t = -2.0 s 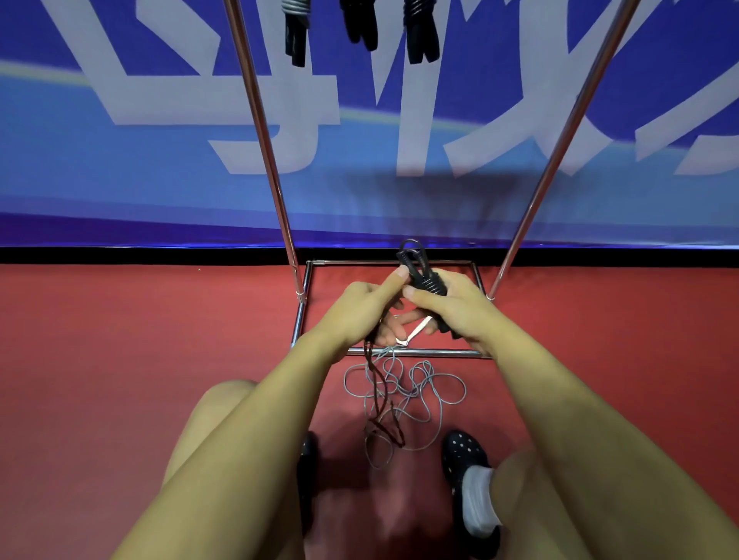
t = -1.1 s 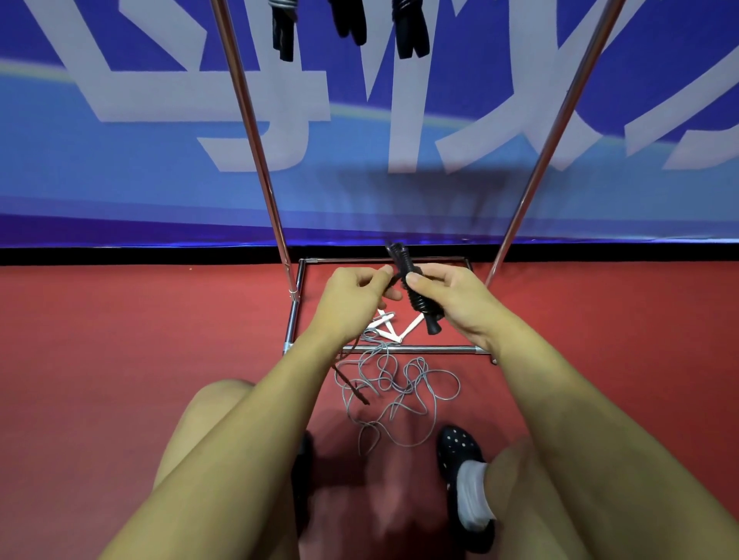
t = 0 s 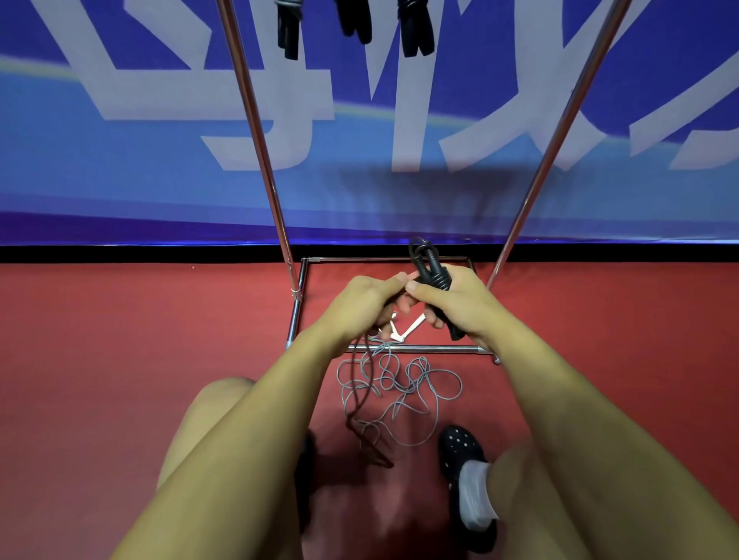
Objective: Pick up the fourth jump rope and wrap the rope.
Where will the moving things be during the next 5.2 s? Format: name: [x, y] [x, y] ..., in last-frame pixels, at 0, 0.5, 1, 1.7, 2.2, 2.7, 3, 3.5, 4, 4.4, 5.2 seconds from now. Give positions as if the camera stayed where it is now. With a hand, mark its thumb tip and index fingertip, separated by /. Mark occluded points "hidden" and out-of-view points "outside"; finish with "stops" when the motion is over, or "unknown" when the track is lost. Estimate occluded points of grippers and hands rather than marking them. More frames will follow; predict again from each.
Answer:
black jump rope: [436, 286] [432, 290] [429, 298] [435, 290] [431, 288] [427, 292] [422, 293] [421, 305] [441, 290] [450, 281] [446, 288]
left hand: [403, 273]/[402, 312] [385, 282]/[394, 282] [402, 262]/[404, 303] [405, 279]/[404, 314] [391, 274]/[394, 291] [395, 277]/[397, 292] [391, 264]/[402, 288] [398, 258]/[396, 301] [392, 257]/[398, 309] [402, 265]/[407, 289] [392, 275]/[406, 302]
right hand: [406, 285]/[404, 287] [421, 271]/[412, 280] [396, 291]/[406, 282] [422, 251]/[413, 276] [421, 249]/[410, 278] [421, 253]/[404, 277] [410, 275]/[400, 275] [393, 294]/[399, 287] [409, 275]/[415, 287] [423, 259]/[419, 263] [417, 271]/[419, 274]

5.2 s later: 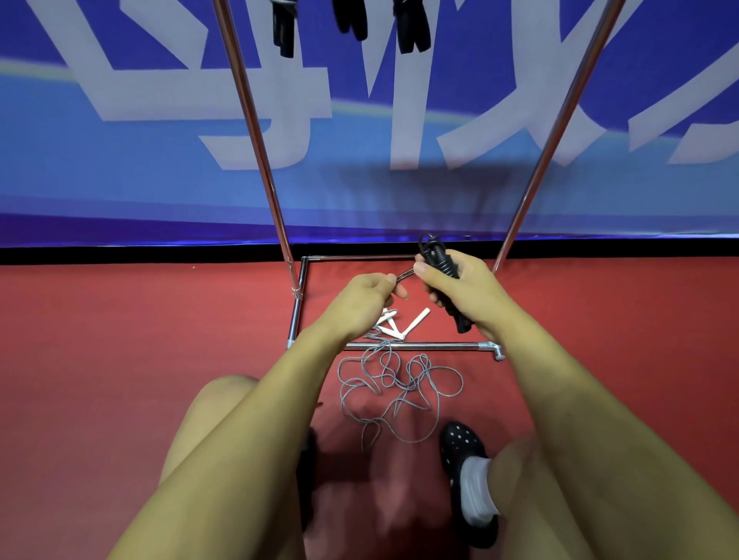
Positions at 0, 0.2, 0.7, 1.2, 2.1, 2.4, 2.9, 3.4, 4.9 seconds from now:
black jump rope: [445, 284] [437, 286] [433, 291] [430, 299] [438, 297] [443, 296] [424, 299] [427, 311] [440, 295]
left hand: [391, 272]/[405, 298] [386, 270]/[401, 289] [394, 268]/[407, 287] [401, 269]/[399, 303] [397, 277]/[394, 309] [395, 279]/[403, 296] [390, 268]/[400, 297] [403, 266]/[406, 315] [400, 276]/[392, 289]
right hand: [415, 268]/[417, 270] [430, 254]/[414, 272] [411, 273]/[412, 274] [400, 287]/[395, 279] [415, 259]/[407, 275] [414, 263]/[420, 282] [409, 279]/[402, 280] [396, 296]/[399, 301] [425, 271]/[421, 271]

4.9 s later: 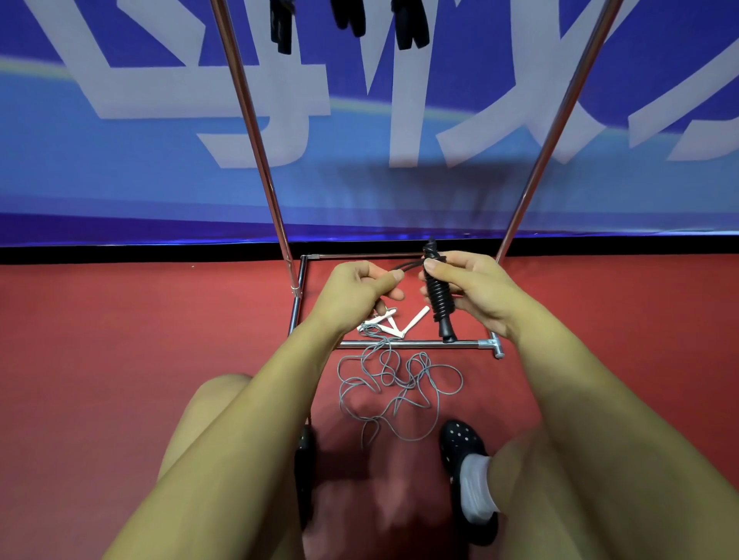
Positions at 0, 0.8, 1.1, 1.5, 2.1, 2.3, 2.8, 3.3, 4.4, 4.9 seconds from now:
black jump rope: [439, 292] [446, 299] [443, 297] [437, 294] [442, 304] [439, 306] [443, 298] [459, 292] [438, 301] [430, 306]
left hand: [400, 274]/[391, 286] [391, 275]/[403, 280] [395, 277]/[401, 287] [387, 277]/[392, 289] [391, 279]/[407, 289] [388, 284]/[406, 292] [403, 278]/[396, 313] [405, 277]/[412, 295] [396, 274]/[405, 298] [410, 288]/[418, 310]
right hand: [424, 268]/[421, 269] [409, 281]/[408, 279] [418, 257]/[407, 271] [430, 262]/[416, 270] [410, 282]/[413, 275] [405, 280]/[404, 264] [409, 264]/[411, 266] [428, 258]/[429, 259] [408, 270]/[401, 273] [419, 259]/[407, 274]

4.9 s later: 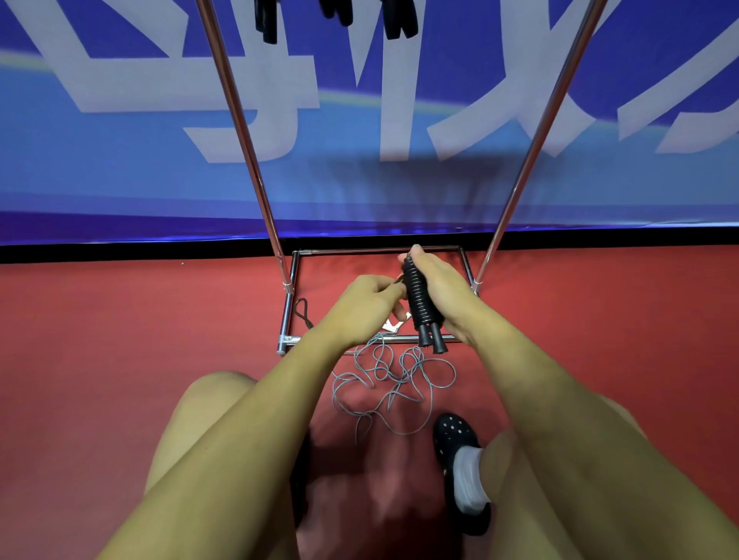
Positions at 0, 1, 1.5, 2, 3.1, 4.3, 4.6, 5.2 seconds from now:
black jump rope: [421, 300] [409, 286] [407, 292] [428, 294] [411, 296] [409, 281] [410, 277] [400, 292]
left hand: [401, 283]/[409, 304] [382, 271]/[392, 292] [393, 253]/[396, 292] [403, 259]/[416, 285] [394, 256]/[391, 302] [387, 254]/[390, 287] [387, 254]/[381, 300] [388, 252]/[384, 306]
right hand: [409, 253]/[398, 268] [391, 275]/[394, 245] [394, 282]/[385, 251] [406, 281]/[384, 264] [391, 280]/[388, 262] [403, 256]/[386, 262] [413, 244]/[389, 247] [397, 272]/[382, 251]

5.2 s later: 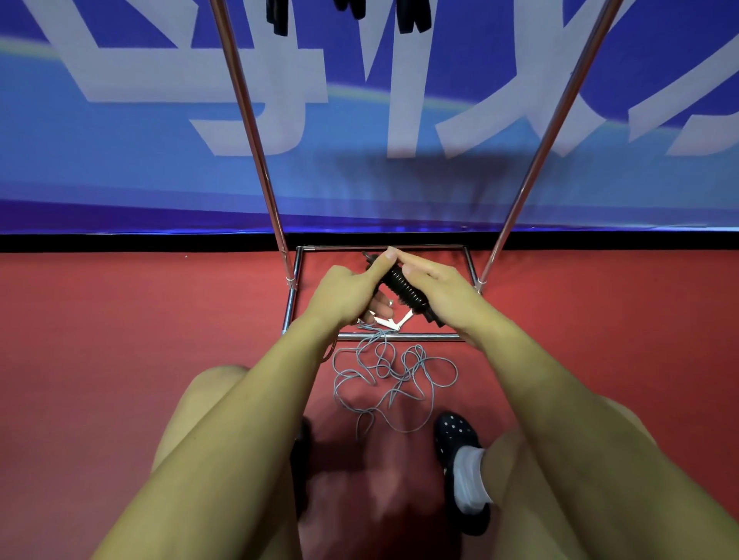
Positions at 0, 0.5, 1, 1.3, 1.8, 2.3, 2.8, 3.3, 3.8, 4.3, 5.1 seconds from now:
black jump rope: [406, 289] [435, 286] [423, 277] [419, 275] [410, 288] [421, 297] [427, 295] [434, 275] [422, 282] [418, 281] [413, 297]
left hand: [396, 249]/[390, 303] [408, 249]/[420, 294] [397, 252]/[392, 295] [392, 250]/[394, 289] [404, 258]/[406, 297] [414, 285]/[419, 309] [402, 276]/[384, 263] [396, 258]/[407, 242] [391, 244]/[386, 248] [406, 252]/[396, 232] [380, 270]/[389, 257]
right hand: [404, 269]/[389, 248] [414, 275]/[397, 261] [418, 249]/[403, 236] [418, 252]/[408, 226] [393, 290]/[392, 259] [405, 268]/[395, 278] [412, 263]/[405, 261] [439, 238]/[418, 245] [423, 245]/[403, 254] [422, 247]/[401, 251] [408, 268]/[386, 267]

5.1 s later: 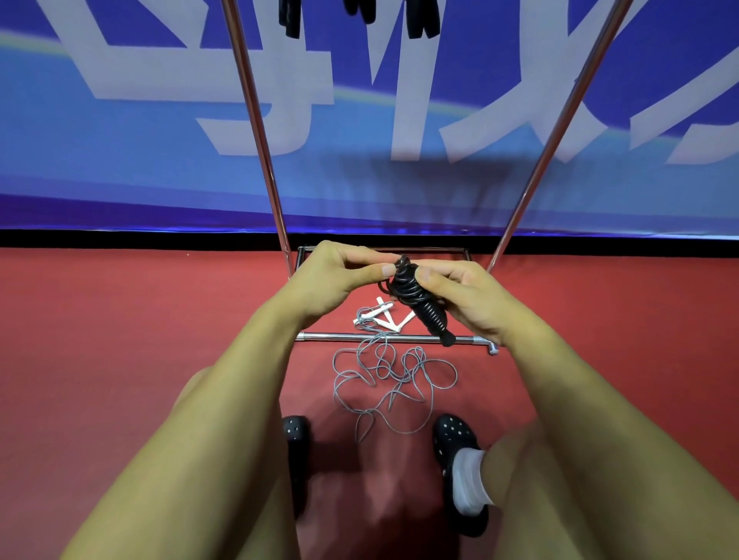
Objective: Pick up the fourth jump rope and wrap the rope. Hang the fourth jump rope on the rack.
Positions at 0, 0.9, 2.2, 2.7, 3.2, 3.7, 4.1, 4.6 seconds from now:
black jump rope: [419, 298] [425, 288] [437, 269] [510, 85] outside outside outside outside
left hand: [387, 271]/[396, 259] [403, 257]/[405, 257] [422, 169]/[414, 192] outside outside outside outside [469, 30]/[450, 16]
right hand: [415, 270]/[393, 268] [415, 274]/[403, 258] [439, 213]/[436, 213] outside outside outside outside [503, 44]/[503, 25]

